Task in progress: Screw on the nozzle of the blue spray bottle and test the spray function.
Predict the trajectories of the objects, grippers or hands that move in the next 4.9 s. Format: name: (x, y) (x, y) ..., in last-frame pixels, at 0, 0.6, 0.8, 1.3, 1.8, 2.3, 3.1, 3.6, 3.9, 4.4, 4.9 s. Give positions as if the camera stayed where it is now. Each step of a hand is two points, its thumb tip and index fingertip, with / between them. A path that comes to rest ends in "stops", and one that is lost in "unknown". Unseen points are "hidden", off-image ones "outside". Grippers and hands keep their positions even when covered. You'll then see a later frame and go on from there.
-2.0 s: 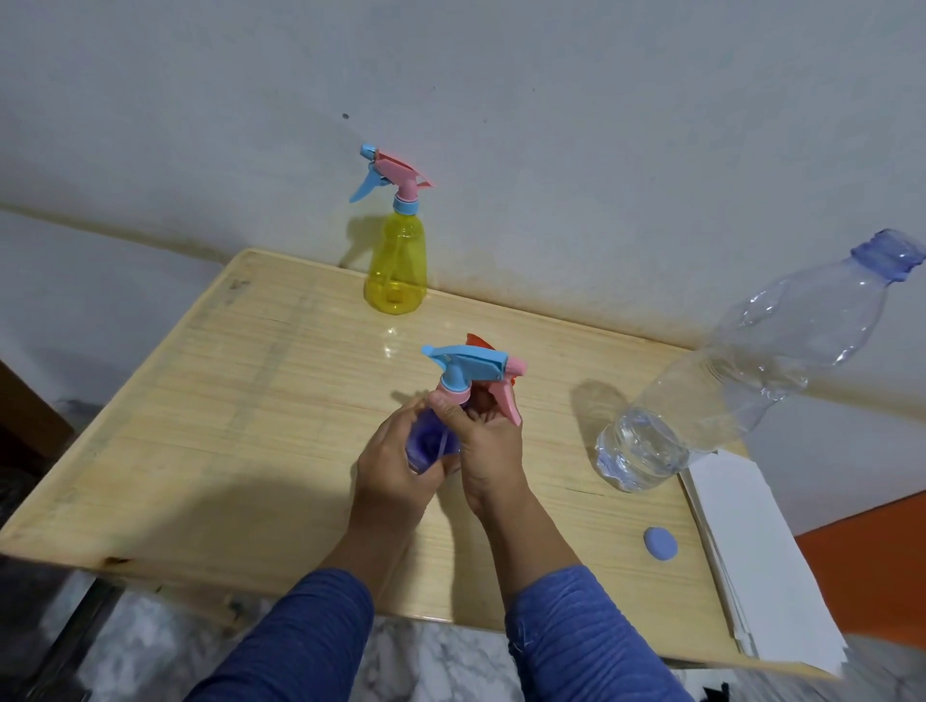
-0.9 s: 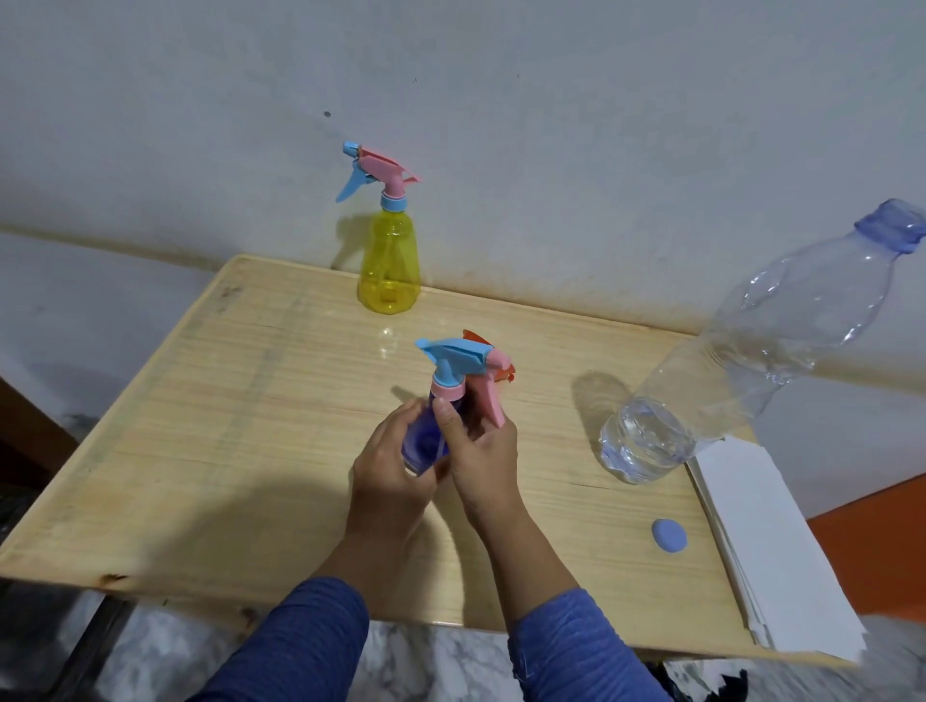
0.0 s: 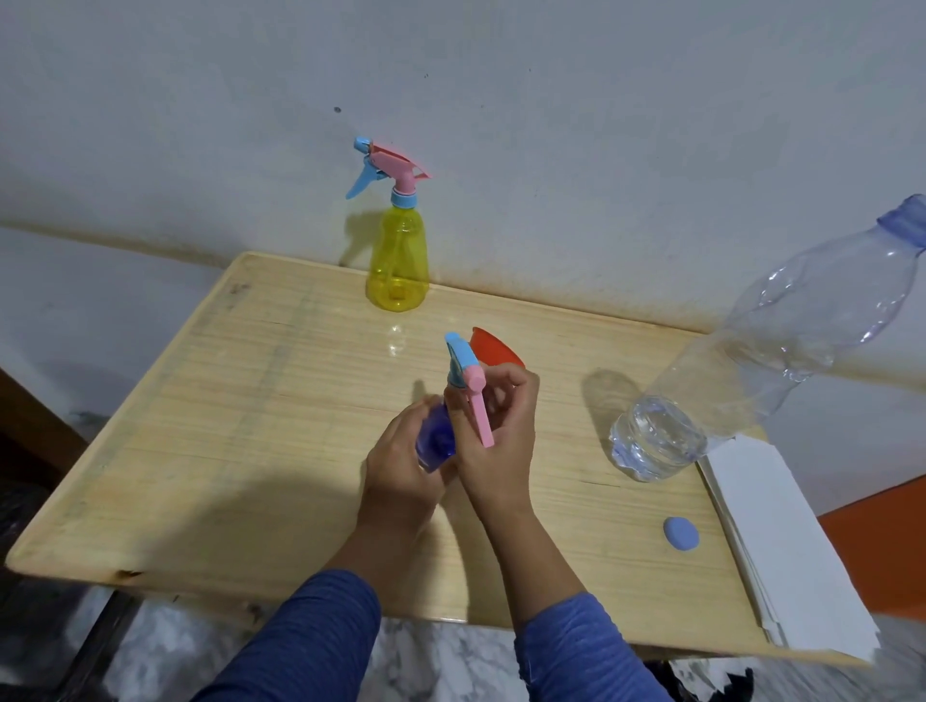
blue spray nozzle with pink trigger: (464, 365) (462, 362) (456, 361) (461, 361) (458, 359) (449, 352) (464, 352) (473, 359) (473, 357) (476, 360) (479, 363)
right hand: (448, 390)/(477, 370) (462, 393)/(479, 361) (455, 394)/(491, 336) (450, 397)/(478, 346) (447, 398)/(472, 345) (444, 394)/(492, 330) (438, 395)/(458, 364) (435, 397)/(461, 364) (448, 392)/(451, 374) (440, 397)/(456, 377) (450, 396)/(451, 389)

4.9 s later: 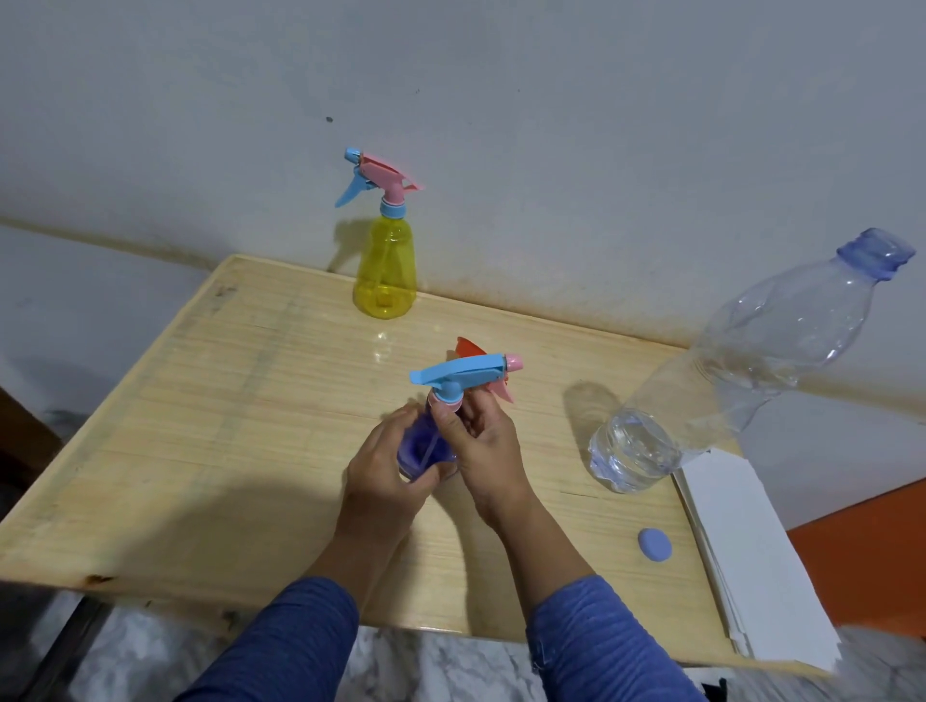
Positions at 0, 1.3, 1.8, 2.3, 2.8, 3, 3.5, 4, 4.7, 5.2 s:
blue-purple spray bottle: (425, 444) (412, 444) (433, 447) (507, 477) (501, 473) (506, 477) (461, 431) (477, 279) (456, 288) (459, 294)
blue spray nozzle with pink trigger: (460, 373) (447, 355) (453, 335) (435, 376) (430, 374) (432, 379) (471, 308) (517, 150) (475, 220) (477, 225)
left hand: (448, 470)/(424, 407) (436, 458)/(422, 416) (337, 478)/(276, 436) (333, 485)/(250, 447) (333, 487)/(249, 448) (335, 487)/(250, 448) (421, 435)/(365, 389) (496, 305)/(444, 249) (475, 301)/(448, 279) (475, 319)/(449, 281)
right hand: (430, 406)/(433, 398) (421, 384)/(478, 342) (412, 373)/(417, 348) (423, 417)/(418, 415) (411, 408)/(417, 417) (414, 407)/(426, 409) (427, 335)/(410, 323) (471, 219)/(479, 212) (457, 266)/(460, 252) (458, 276)/(471, 260)

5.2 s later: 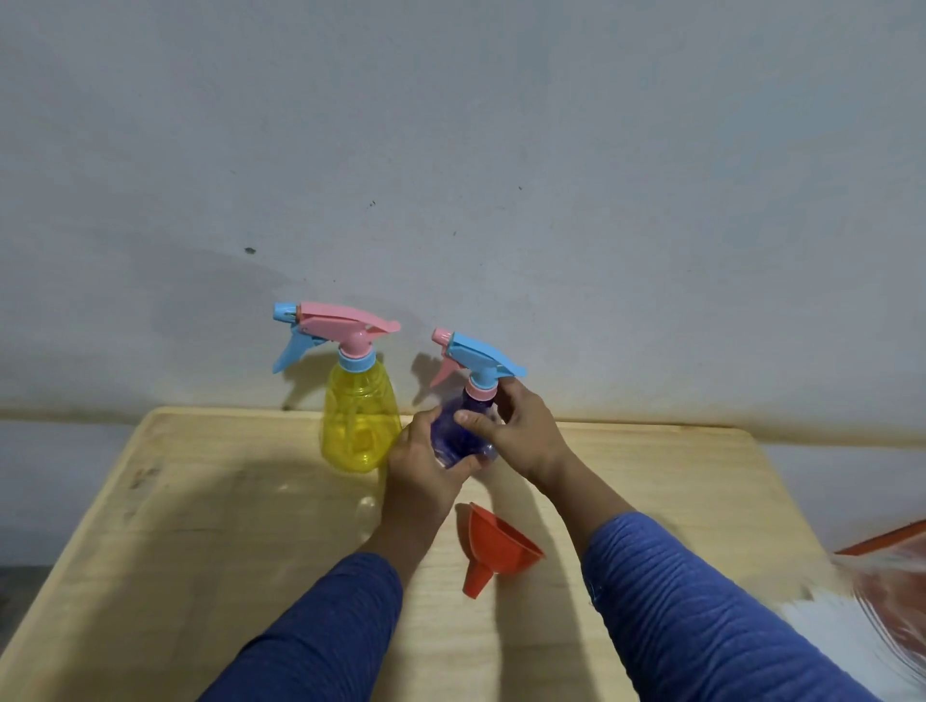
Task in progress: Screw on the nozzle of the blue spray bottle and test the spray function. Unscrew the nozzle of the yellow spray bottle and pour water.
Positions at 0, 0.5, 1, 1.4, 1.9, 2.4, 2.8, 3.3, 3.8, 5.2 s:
yellow spray bottle: (359, 417) (359, 417) (361, 412) (361, 412) (364, 548) outside outside outside outside outside
pink spray nozzle with blue trigger: (336, 326) (336, 326) (336, 326) (336, 326) (333, 449) outside outside outside outside outside
left hand: (486, 463)/(444, 410) (428, 484)/(389, 468) (351, 453)/(312, 408) (359, 434)/(349, 395) (378, 603)/(355, 501) outside outside outside outside outside
right hand: (457, 415)/(470, 382) (486, 480)/(498, 457) (365, 434)/(399, 376) (336, 411)/(367, 357) (330, 581)/(374, 475) outside outside outside outside outside

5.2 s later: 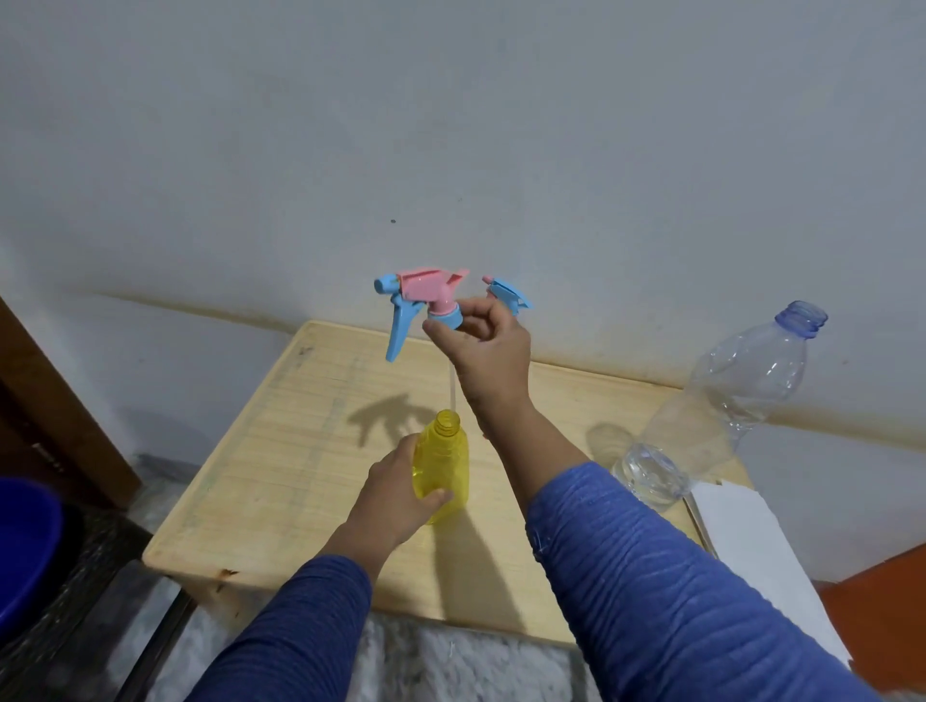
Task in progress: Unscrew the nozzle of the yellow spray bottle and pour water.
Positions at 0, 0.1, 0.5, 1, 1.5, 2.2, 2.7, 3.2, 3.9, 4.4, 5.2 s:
pink spray nozzle with blue trigger: (425, 290) (435, 246) (516, 295) (554, 453) (541, 454) (540, 465) stops
red plastic funnel: (508, 410) (508, 410) (508, 410) (508, 410) (508, 410) (491, 376) (472, 372) (452, 396) stops
large clear plastic water bottle: (716, 408) (716, 408) (716, 408) (716, 408) (716, 408) (716, 408) (716, 408) (716, 408) (716, 408) (708, 401) (616, 431)
right hand: (427, 325)/(451, 310) (434, 287)/(454, 274) (518, 321)/(533, 325) (550, 469)/(560, 485) (537, 440)/(567, 435) (500, 394)/(498, 394) (498, 395)/(490, 387) (477, 421)/(472, 407) (689, 423)/(788, 402) (674, 392)/(791, 358) (581, 456)/(557, 355)

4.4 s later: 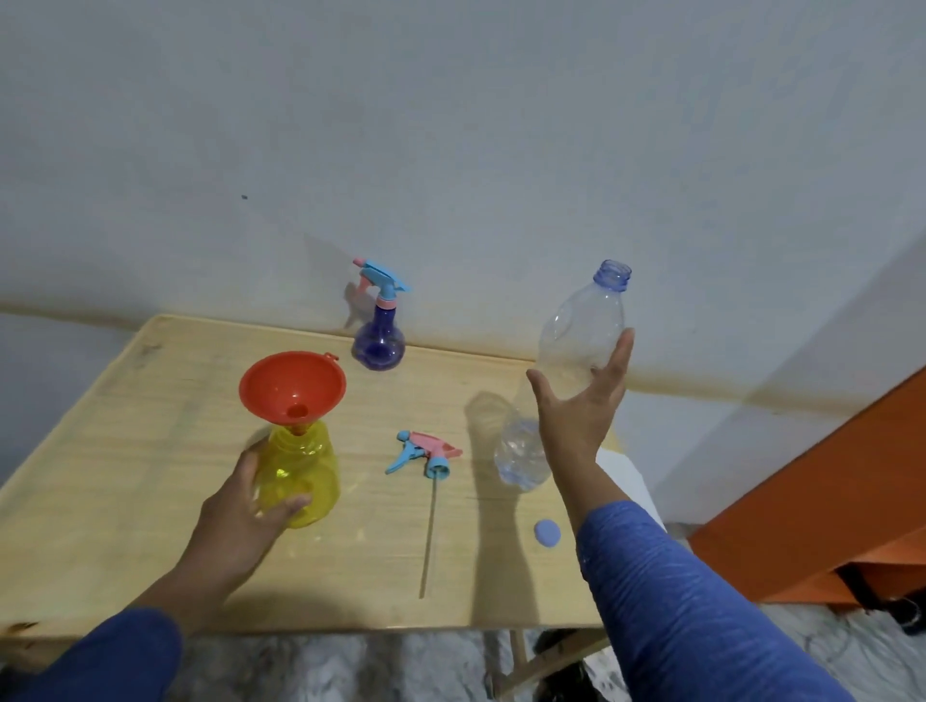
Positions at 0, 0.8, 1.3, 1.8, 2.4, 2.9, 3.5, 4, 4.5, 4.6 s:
large clear plastic water bottle: (567, 373) (473, 411) (491, 377) (492, 364) (496, 357) (491, 360) (531, 385) (557, 380) (552, 373) (552, 373)
right hand: (533, 367)/(629, 328) (442, 439)/(401, 335) (465, 407)/(383, 331) (459, 394)/(382, 325) (469, 390)/(377, 330) (464, 396)/(383, 321) (503, 389)/(574, 297) (521, 384)/(631, 337) (444, 401)/(483, 352) (361, 427)/(375, 368)

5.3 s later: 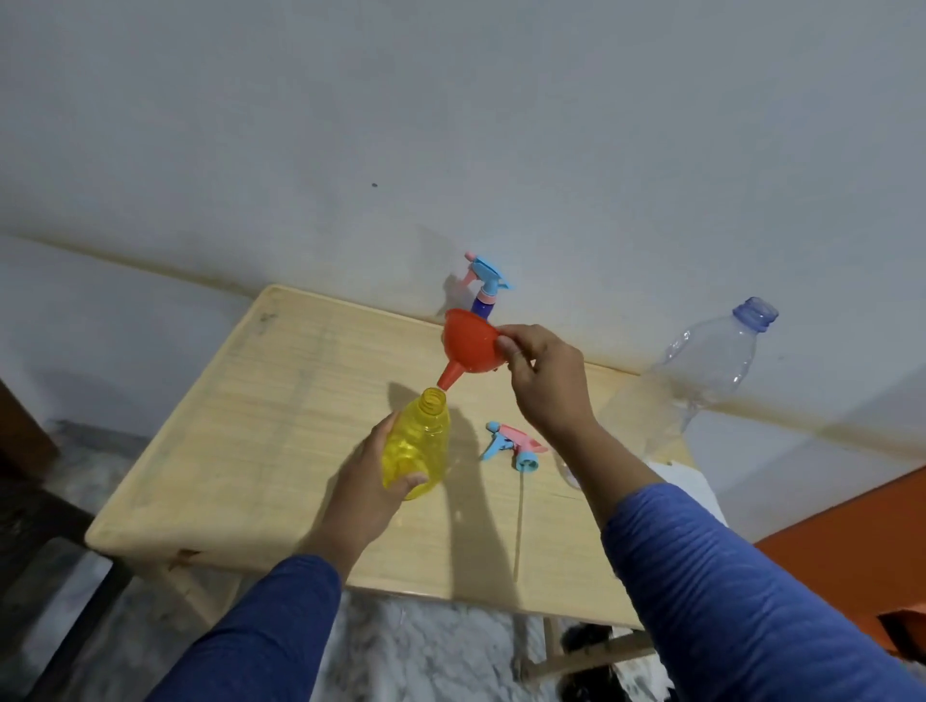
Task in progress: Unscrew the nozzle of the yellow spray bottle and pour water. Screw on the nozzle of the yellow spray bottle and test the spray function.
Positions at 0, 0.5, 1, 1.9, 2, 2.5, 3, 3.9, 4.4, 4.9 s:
pink spray nozzle with blue trigger: (517, 440) (517, 440) (511, 437) (500, 173) (486, 183) (425, 367) (422, 362) (440, 358) (430, 364) (433, 363)
red plastic funnel: (472, 343) (482, 393) (503, 410) stops
right hand: (505, 338)/(495, 329) (499, 388)/(491, 386) (527, 435)/(546, 427) (501, 222)/(556, 181) (485, 233)/(542, 185) (430, 390)/(478, 342) (416, 396)/(430, 380) (407, 390)/(442, 387) (411, 394)/(437, 387) (408, 397)/(441, 393)

